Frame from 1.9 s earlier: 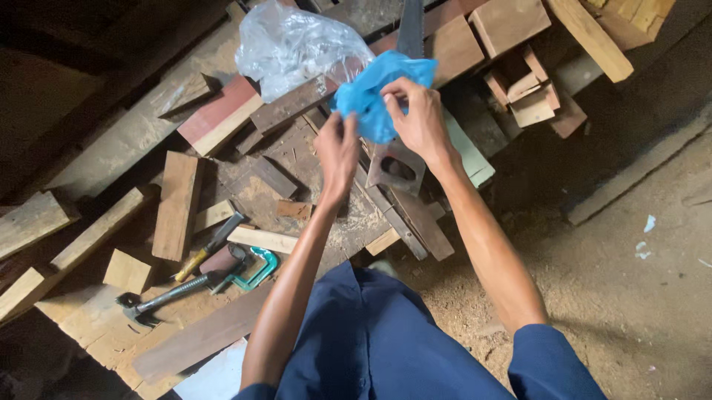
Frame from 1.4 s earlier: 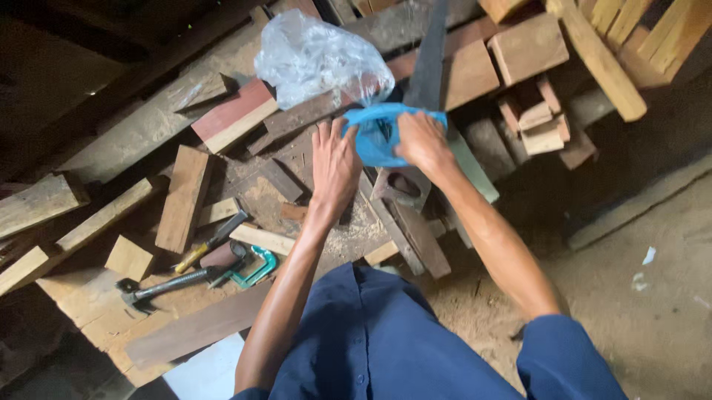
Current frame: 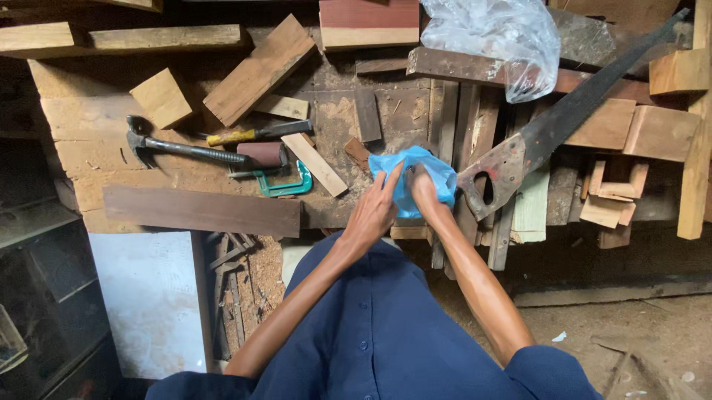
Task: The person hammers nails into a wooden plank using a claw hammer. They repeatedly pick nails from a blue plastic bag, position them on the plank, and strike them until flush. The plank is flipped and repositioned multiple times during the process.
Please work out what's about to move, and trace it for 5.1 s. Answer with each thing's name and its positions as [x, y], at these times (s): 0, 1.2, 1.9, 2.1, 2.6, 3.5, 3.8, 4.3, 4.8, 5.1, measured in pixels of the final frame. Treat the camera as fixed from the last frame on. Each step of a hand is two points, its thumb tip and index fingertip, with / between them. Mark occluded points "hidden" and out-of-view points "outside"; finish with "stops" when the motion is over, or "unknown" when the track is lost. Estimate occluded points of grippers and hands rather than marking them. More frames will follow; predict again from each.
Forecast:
blue plastic bag: [412, 178] [407, 191] [406, 208] stops
claw hammer: [180, 149] [180, 149] [180, 149] [180, 149] [171, 151] [145, 144] [151, 147] [90, 154] stops
small metal nail: hidden [382, 202] [342, 201] [273, 213] [142, 230] [84, 210] [85, 206] [101, 219] [88, 209] [84, 207]
left hand: [389, 206]/[399, 160] [370, 212]/[376, 173] [339, 207]/[339, 200] [270, 218]/[269, 212] [140, 233]/[140, 230] [86, 215]/[82, 213] [87, 210]/[81, 208] [103, 224]/[100, 221] [93, 213]/[84, 212] [90, 212]/[81, 210]
right hand: [408, 171]/[414, 172] [386, 203]/[379, 195] [348, 215]/[357, 178] [295, 217]/[298, 196] [192, 166]/[179, 145] [159, 163]/[175, 159] [168, 161]/[178, 149] [149, 236]/[122, 186] [158, 233]/[127, 186] [159, 233]/[127, 185]

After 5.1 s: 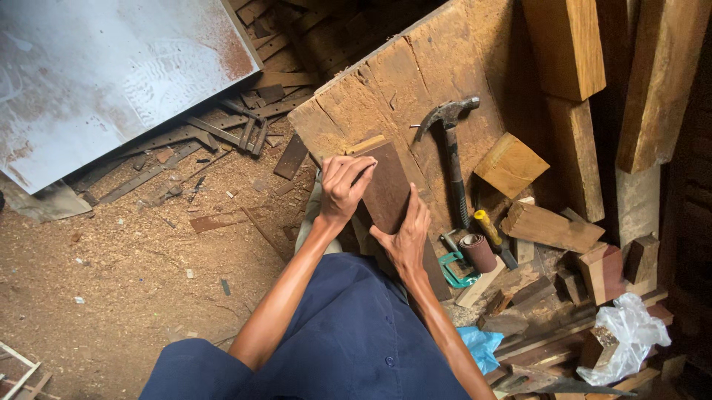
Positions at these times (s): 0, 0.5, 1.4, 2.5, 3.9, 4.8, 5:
claw hammer: [453, 154] [453, 154] [453, 154] [457, 164] [409, 205] stops
left hand: [371, 168]/[370, 162] [371, 168]/[371, 162] [367, 166]/[368, 160] [369, 164]/[370, 159] [366, 166]/[364, 158] [375, 164]/[377, 147] [374, 165]/[378, 149]
right hand: [372, 229]/[416, 184] [372, 230]/[415, 183] [370, 230]/[415, 182] [453, 203]/[466, 193] [411, 240]/[419, 254] [411, 244]/[419, 259] [412, 245]/[420, 261]

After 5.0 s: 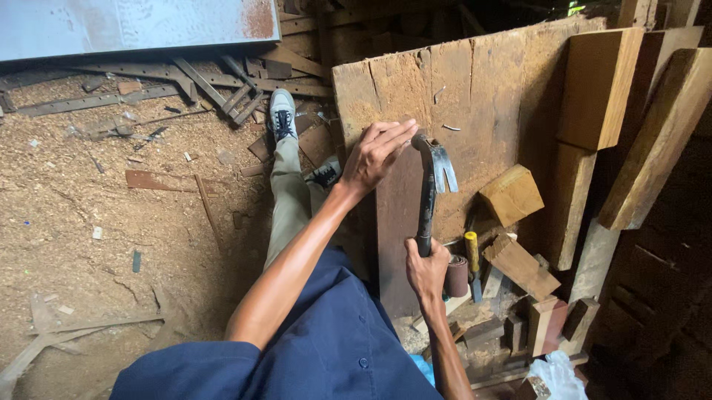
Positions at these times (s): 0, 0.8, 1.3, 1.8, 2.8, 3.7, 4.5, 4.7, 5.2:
claw hammer: [428, 196] [442, 199] [445, 205] [429, 201] [428, 193] [430, 194] [500, 224] [456, 196] [473, 196]
small metal nail: hidden [415, 134] [415, 130] hidden hidden hidden [401, 144] stops
left hand: [406, 145]/[416, 130] [406, 144]/[414, 131] [404, 142]/[413, 129] [404, 145]/[413, 131] [408, 191]/[383, 124] stops
right hand: [411, 240]/[415, 258] [415, 243]/[418, 260] [412, 245]/[415, 259] [410, 241]/[416, 257] [413, 242]/[415, 260] [416, 246]/[419, 264] [422, 246]/[421, 261] [430, 251]/[425, 263] [433, 259]/[427, 267]

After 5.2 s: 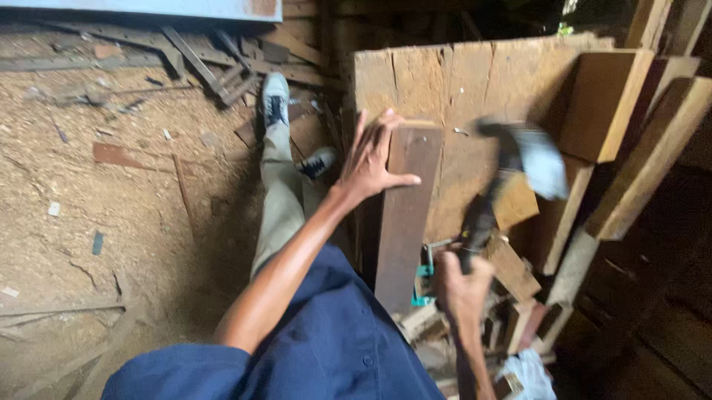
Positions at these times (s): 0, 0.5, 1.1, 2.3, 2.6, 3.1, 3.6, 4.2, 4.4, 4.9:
claw hammer: [492, 197] [520, 203] [586, 262] [450, 182] [448, 191] [464, 192] [471, 147] [463, 166] [473, 179] [451, 168]
right hand: [445, 257]/[439, 264] [458, 251]/[458, 268] [480, 268]/[472, 288] [448, 229]/[465, 221] [440, 239]/[461, 230] [456, 252]/[479, 219] [482, 185]/[491, 182] [471, 221]/[466, 191] [448, 215]/[477, 192] [433, 137]/[421, 146]

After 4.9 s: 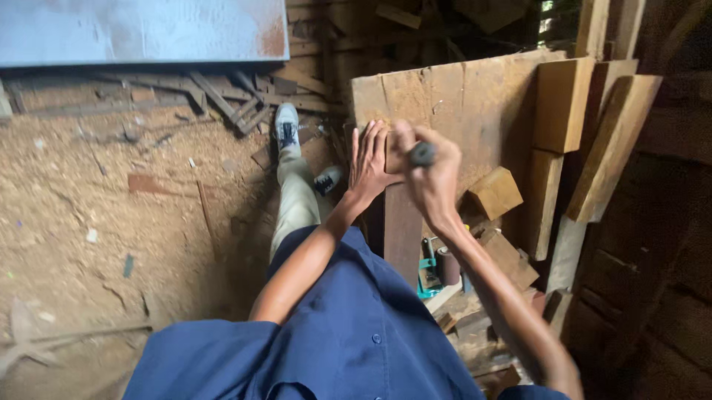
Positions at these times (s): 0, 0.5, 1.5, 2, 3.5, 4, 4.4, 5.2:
claw hammer: [421, 154] [425, 142] [459, 170] [459, 172] [522, 252] [504, 269] [493, 278] [504, 325]
long dark brown wooden plank: [404, 217] [403, 217] [403, 222] [398, 223] [383, 201] [400, 209] stops
left hand: [413, 177]/[383, 125] [407, 177]/[383, 125] [395, 194]/[393, 121] [434, 222]/[439, 212] [419, 209]/[413, 205] [421, 197]/[415, 193] [447, 227]/[449, 216] [460, 219]/[452, 200]
right hand: [404, 131]/[398, 142] [435, 90]/[428, 118] [475, 144]/[475, 169] [465, 145]/[457, 163] [526, 230]/[525, 239] [582, 320]/[570, 323] [562, 323]/[543, 330] [509, 350]/[503, 347]

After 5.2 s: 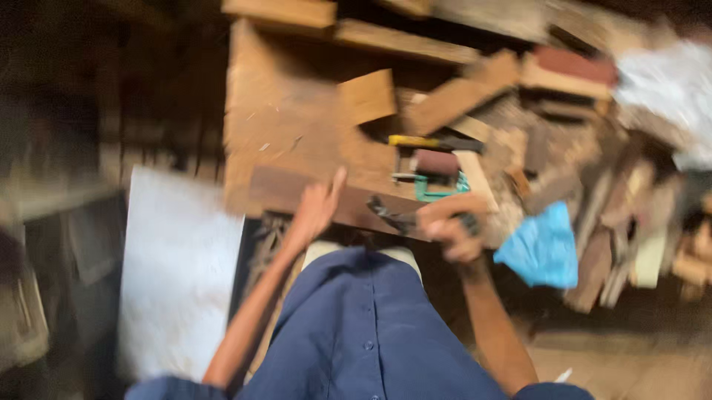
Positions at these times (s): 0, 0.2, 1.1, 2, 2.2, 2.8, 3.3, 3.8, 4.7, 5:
blue plastic bag: [541, 249] [541, 249] [562, 252] [558, 221] [560, 221] [530, 216] [533, 218] [555, 204] [487, 232] [487, 232]
claw hammer: [414, 222] [418, 231] [597, 295] [605, 255] [612, 255] [618, 249] [612, 240] [648, 207] [346, 192] [332, 174]
long dark brown wooden plank: [350, 204] [350, 204] [350, 204] [350, 204] [350, 204] [350, 204] [350, 204] [350, 204] [327, 201] [327, 199]
left hand: [345, 175]/[338, 164] [401, 215]/[414, 229] [552, 278]/[566, 264] [558, 230]/[560, 226] [561, 224]/[561, 221] [511, 219]/[516, 213] [529, 220]/[523, 220] [435, 233]/[429, 223] [222, 198]/[218, 194] [219, 199]/[216, 194]
right hand: [440, 231]/[439, 232] [406, 283]/[414, 278] [567, 292]/[562, 296] [580, 265]/[578, 264] [582, 267]/[583, 265] [588, 263]/[589, 261] [580, 257]/[582, 255] [608, 217]/[612, 215] [349, 220]/[365, 222] [330, 213]/[351, 200]

